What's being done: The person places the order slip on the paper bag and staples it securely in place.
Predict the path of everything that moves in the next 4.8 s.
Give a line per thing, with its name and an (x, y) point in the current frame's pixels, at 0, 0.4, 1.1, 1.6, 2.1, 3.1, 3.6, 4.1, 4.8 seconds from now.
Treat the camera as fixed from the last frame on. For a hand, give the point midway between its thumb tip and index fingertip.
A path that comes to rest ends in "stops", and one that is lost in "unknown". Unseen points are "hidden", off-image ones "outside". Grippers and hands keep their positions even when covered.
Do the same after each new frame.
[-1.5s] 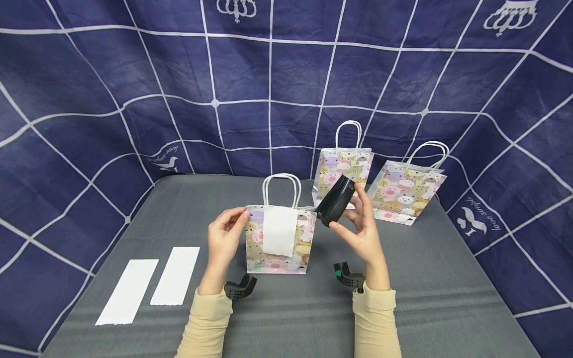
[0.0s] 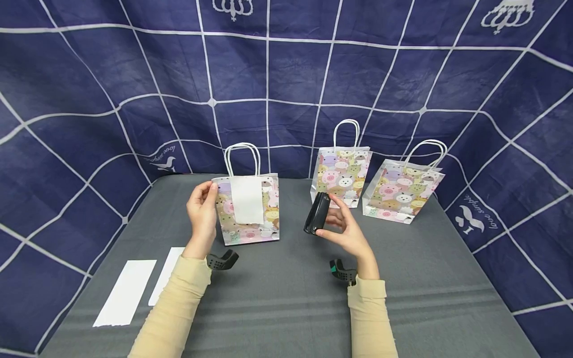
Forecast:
patterned paper bag with stapled slip: (247, 209) (239, 200) (217, 190) (204, 190) stops
black stapler: (317, 214) (312, 219) (309, 229) (307, 235) (306, 240) stops
left hand: (209, 184) (200, 175) (176, 165) (161, 167) (156, 168) (153, 181) (157, 189) (160, 192) (161, 201)
right hand: (324, 214) (318, 218) (312, 228) (310, 233) (307, 238) (310, 235) (314, 230) (323, 221) (342, 202)

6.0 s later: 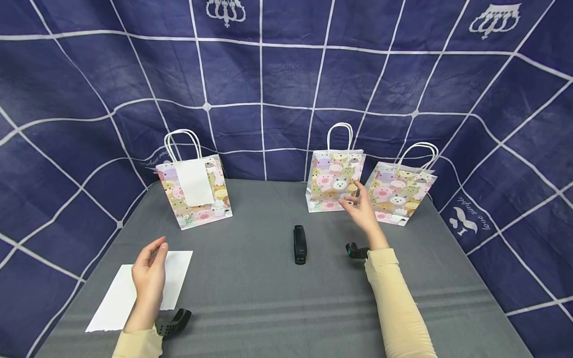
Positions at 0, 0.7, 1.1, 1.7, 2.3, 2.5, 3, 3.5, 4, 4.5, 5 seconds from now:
pastel patterned paper bag: (335, 180) (335, 180) (335, 180) (334, 180) (328, 184) (328, 185) (328, 185) (328, 183) (324, 185) (319, 186) (310, 189)
white order slip: (173, 277) (173, 277) (173, 277) (172, 272) (170, 272) (170, 271) (172, 274) (176, 275) (185, 265) (206, 252) (228, 246)
left hand: (154, 244) (162, 260) (165, 267) (165, 270) (164, 270) (162, 270) (157, 268) (163, 259) (173, 249) (198, 236) (221, 230)

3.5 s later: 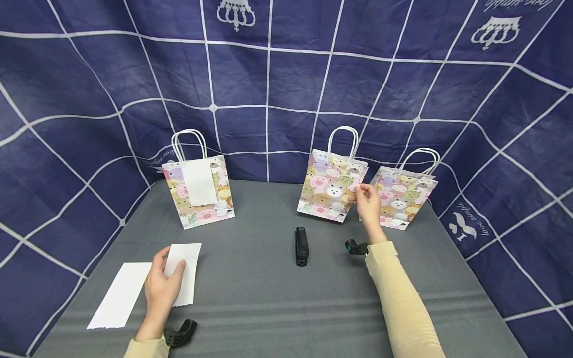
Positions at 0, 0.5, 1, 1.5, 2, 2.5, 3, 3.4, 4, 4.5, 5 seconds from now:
pastel patterned paper bag: (331, 186) (327, 187) (323, 188) (314, 190) (304, 200) (292, 213) (284, 222) (276, 227) (268, 236) (268, 242) (272, 246)
white order slip: (184, 271) (193, 261) (216, 247) (239, 241) (255, 242) (265, 233) (266, 235) (267, 236) (261, 239) (265, 244) (269, 248)
left hand: (167, 257) (177, 248) (203, 234) (226, 229) (242, 228) (252, 227) (249, 226) (249, 227) (243, 227) (247, 231) (242, 233)
right hand: (356, 187) (353, 188) (349, 188) (343, 191) (333, 201) (320, 211) (314, 218) (307, 223) (296, 232) (295, 236) (292, 242)

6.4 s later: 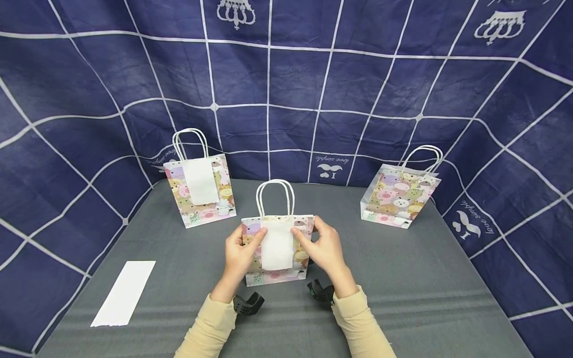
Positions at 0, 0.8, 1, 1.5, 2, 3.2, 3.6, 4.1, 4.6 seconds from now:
black stapler: (305, 253) (305, 253) (305, 253) (305, 253) (313, 239) (316, 236) (318, 229) (323, 224) (331, 218)
right hand: (295, 231) (294, 230) (296, 228) (313, 220) (307, 233) (307, 232) (313, 228) (322, 218) (330, 211)

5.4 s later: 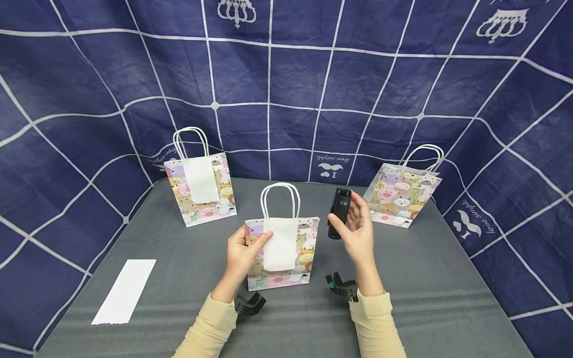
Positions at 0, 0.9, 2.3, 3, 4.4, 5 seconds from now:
pastel patterned paper bag: (280, 253) (285, 256) (289, 259) (290, 262) (289, 270) (288, 270)
black stapler: (339, 213) (342, 213) (320, 227) (316, 228) (303, 238) (298, 237)
white order slip: (280, 245) (285, 247) (291, 252) (293, 257) (288, 270) (288, 270)
left hand: (263, 235) (269, 237) (279, 243) (283, 248) (290, 253) (286, 253)
right hand: (340, 205) (344, 209) (322, 226) (315, 225) (301, 239) (307, 238)

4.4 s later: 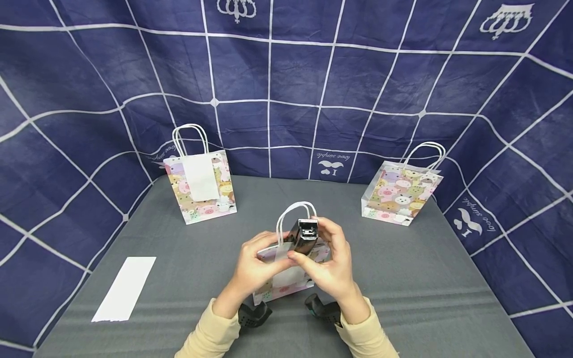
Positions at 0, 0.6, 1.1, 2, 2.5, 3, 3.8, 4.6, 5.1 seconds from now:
black stapler: (304, 237) (298, 236) (294, 234) (294, 233) (293, 232) (292, 232) (295, 235) (311, 222) (319, 215)
white order slip: (288, 268) (288, 269) (287, 266) (288, 268) (288, 269) (286, 275) (285, 272) (288, 260) (291, 254)
left hand: (290, 252) (286, 251) (282, 249) (284, 252) (284, 251) (282, 257) (280, 255) (253, 243) (256, 249)
right hand: (301, 238) (307, 237) (327, 217) (293, 248) (292, 250) (289, 253) (291, 251) (308, 232) (315, 225)

